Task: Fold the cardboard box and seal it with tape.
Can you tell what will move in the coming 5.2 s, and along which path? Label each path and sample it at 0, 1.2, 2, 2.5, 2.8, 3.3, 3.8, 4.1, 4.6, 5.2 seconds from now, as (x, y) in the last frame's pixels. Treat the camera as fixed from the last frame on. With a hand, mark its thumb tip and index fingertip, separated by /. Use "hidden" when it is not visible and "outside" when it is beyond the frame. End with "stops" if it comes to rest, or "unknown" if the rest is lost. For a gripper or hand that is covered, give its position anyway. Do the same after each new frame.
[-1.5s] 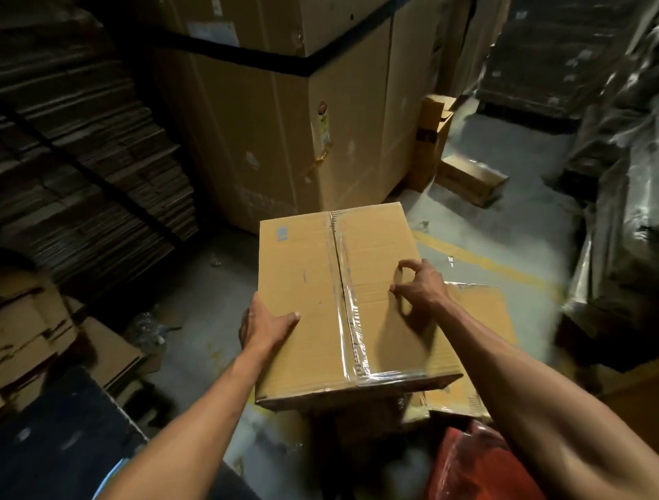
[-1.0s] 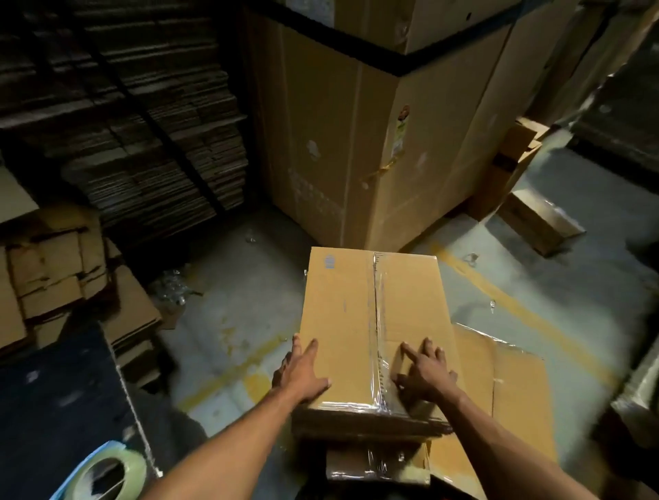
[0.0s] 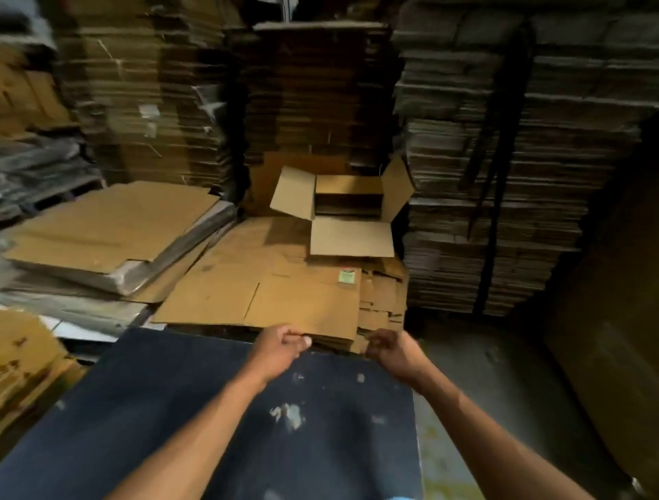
yellow Flipkart cardboard box: (347, 206) (349, 205) (286, 249) (207, 320) (147, 376) (82, 400) (124, 404) (147, 394) (161, 383) (165, 375)
left hand: (309, 343)/(304, 335) (326, 255)/(326, 253) (250, 272)/(239, 263) (130, 306)/(139, 291) (7, 334)/(20, 320) (86, 346)/(73, 342) (109, 396)/(113, 403) (99, 324)/(109, 323) (166, 288)/(173, 269) (206, 272)/(197, 261)
right hand: (360, 351)/(362, 344) (380, 234)/(378, 235) (268, 286)/(259, 300) (126, 382)/(179, 377) (240, 430)/(185, 343) (89, 413)/(104, 409) (125, 409)/(148, 394) (164, 395)/(172, 386) (165, 414)/(159, 411) (170, 421)/(167, 413)

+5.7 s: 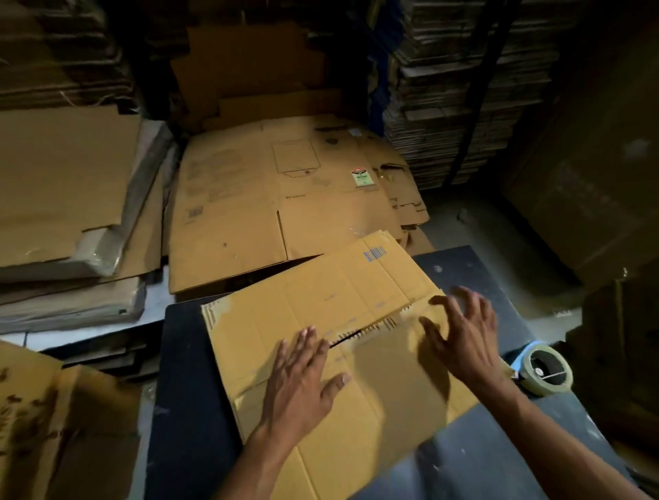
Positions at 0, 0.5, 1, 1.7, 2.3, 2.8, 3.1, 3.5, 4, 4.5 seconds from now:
yellow Flipkart cardboard box: (345, 356) (367, 363) (370, 364) (439, 368) (445, 372) (439, 365) (439, 365) (439, 365) (439, 365) (422, 373)
blue tape dispenser with tape roll: (542, 368) (542, 368) (545, 373) (509, 296) (425, 356) (419, 363) (395, 385) (411, 377) (387, 397) (382, 403)
left hand: (339, 367)/(321, 344) (414, 353)/(383, 323) (453, 337)/(417, 316) (470, 386)/(415, 337) (367, 402)/(359, 387) (363, 364)/(381, 375) (335, 386)/(346, 392) (303, 419)/(314, 425) (325, 414)/(335, 429) (333, 401)/(299, 382)
right hand: (426, 320)/(434, 302) (488, 333)/(501, 355) (537, 365)/(517, 352) (512, 316)/(501, 261) (431, 376)/(416, 333) (428, 379)/(410, 340) (417, 392)/(385, 348) (435, 382)/(388, 337) (414, 421)/(373, 354) (403, 420)/(372, 384)

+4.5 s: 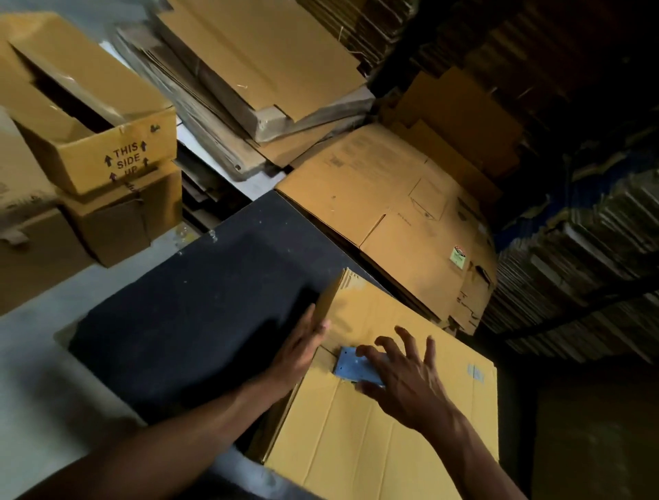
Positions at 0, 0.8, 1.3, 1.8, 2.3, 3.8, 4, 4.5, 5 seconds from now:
yellow Flipkart cardboard box: (381, 397) (394, 413) (402, 423) (370, 402) (345, 398) (339, 394) (336, 394) (339, 391) (325, 376)
blue tape dispenser with tape roll: (357, 367) (422, 395) (419, 402) (397, 391) (395, 407) (430, 449) (428, 448) (464, 480) (465, 482)
left hand: (331, 332)/(319, 303) (345, 402)/(348, 339) (360, 410)/(352, 341) (342, 413)/(350, 349) (310, 397)/(326, 337) (388, 471)/(384, 388) (388, 478)/(396, 405) (401, 484)/(397, 402) outside/(422, 431)
right hand: (357, 392)/(358, 355) (428, 412)/(410, 369) (429, 411)/(407, 376) (402, 401)/(385, 368) (405, 415)/(377, 373) (436, 449)/(412, 412) (439, 449)/(409, 411) (477, 496)/(448, 449) outside/(456, 457)

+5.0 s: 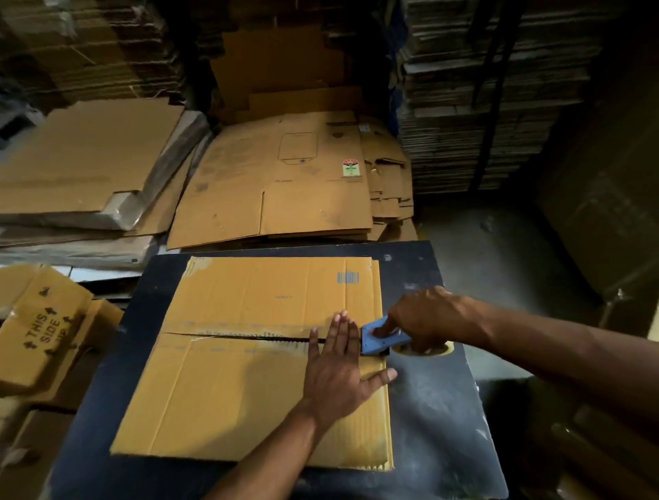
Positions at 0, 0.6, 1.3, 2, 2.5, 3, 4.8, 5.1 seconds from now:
yellow Flipkart cardboard box: (263, 356) (265, 358) (306, 339) (310, 345) (302, 345) (297, 347) (155, 326) (155, 331)
blue tape dispenser with tape roll: (396, 338) (430, 347) (415, 383) (458, 364) (444, 365) stops
left hand: (390, 373)/(352, 330) (386, 366)/(360, 313) (384, 372)/(385, 334) (384, 368)/(379, 320) (387, 377)/(378, 320) (384, 374)/(384, 328) (172, 350)/(163, 316) (170, 343)/(168, 308)
right hand: (408, 342)/(371, 328) (442, 354)/(413, 338) (439, 374)/(436, 372) (412, 320)/(417, 307) (383, 345)/(380, 330) (382, 335)/(379, 322) (170, 329)/(179, 295) (174, 323)/(180, 296)

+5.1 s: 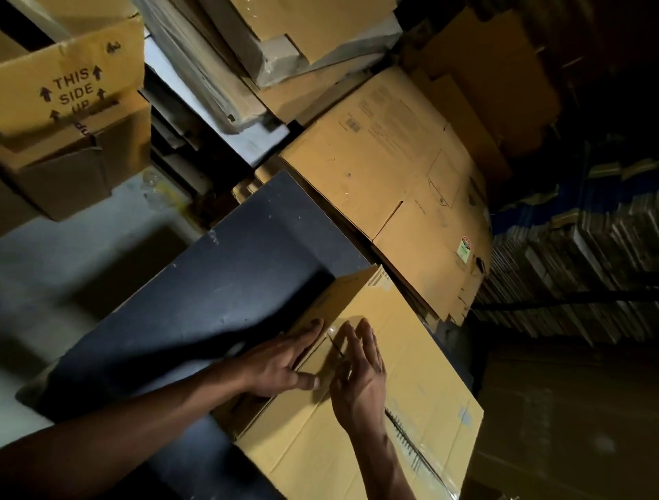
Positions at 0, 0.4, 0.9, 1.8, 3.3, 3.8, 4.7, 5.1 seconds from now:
yellow Flipkart cardboard box: (355, 397) (392, 397) (416, 415) (431, 412) (425, 410) (425, 410) (428, 405) (417, 397)
blue tape dispenser with tape roll: (423, 495) (423, 495) (423, 495) (420, 498) (409, 489) (388, 476) (387, 483) (432, 491)
left hand: (325, 384)/(324, 317) (398, 330)/(414, 295) outside/(440, 483) (419, 482)/(429, 442) outside (301, 492)/(295, 489) outside/(365, 488) (327, 498)/(350, 472)
right hand: (339, 363)/(349, 322) (414, 383)/(422, 355) (468, 436)/(485, 418) outside outside/(433, 492) outside/(404, 468) outside/(405, 477) outside

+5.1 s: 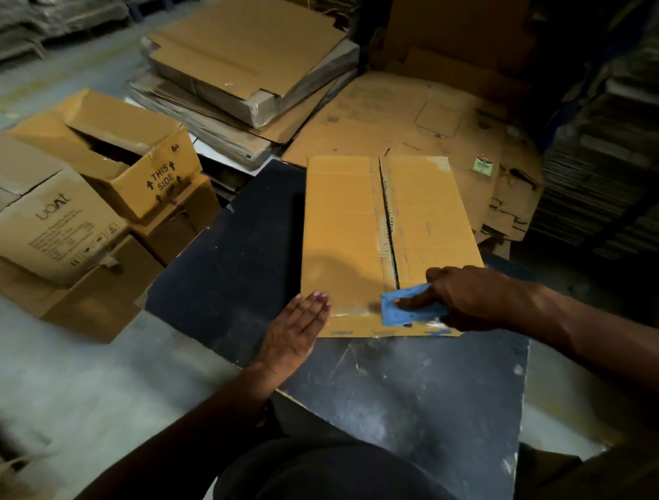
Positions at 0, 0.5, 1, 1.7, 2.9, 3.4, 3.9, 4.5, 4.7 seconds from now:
yellow Flipkart cardboard box: (386, 245) (390, 248) (385, 238) (382, 239) (390, 247) (412, 237) (419, 235) (440, 249) (430, 248)
blue tape dispenser with tape roll: (412, 307) (452, 316) (431, 311) (511, 314) (578, 321) (502, 331) (490, 345) (493, 340) (495, 334)
left hand: (309, 319)/(326, 301) (319, 316)/(329, 299) (372, 332)/(369, 287) (387, 341)/(383, 295) (453, 343)/(453, 301) (473, 334)/(468, 301) (487, 334)/(470, 307) (511, 322)/(481, 315) (513, 323)/(469, 319)
right hand: (435, 307)/(390, 292) (476, 320)/(431, 302) (449, 320)/(413, 298) (523, 319)/(479, 301) (605, 331)/(560, 305) (520, 341)/(502, 320) (496, 349)/(493, 335) (503, 328)/(500, 319) (503, 329)/(498, 321)

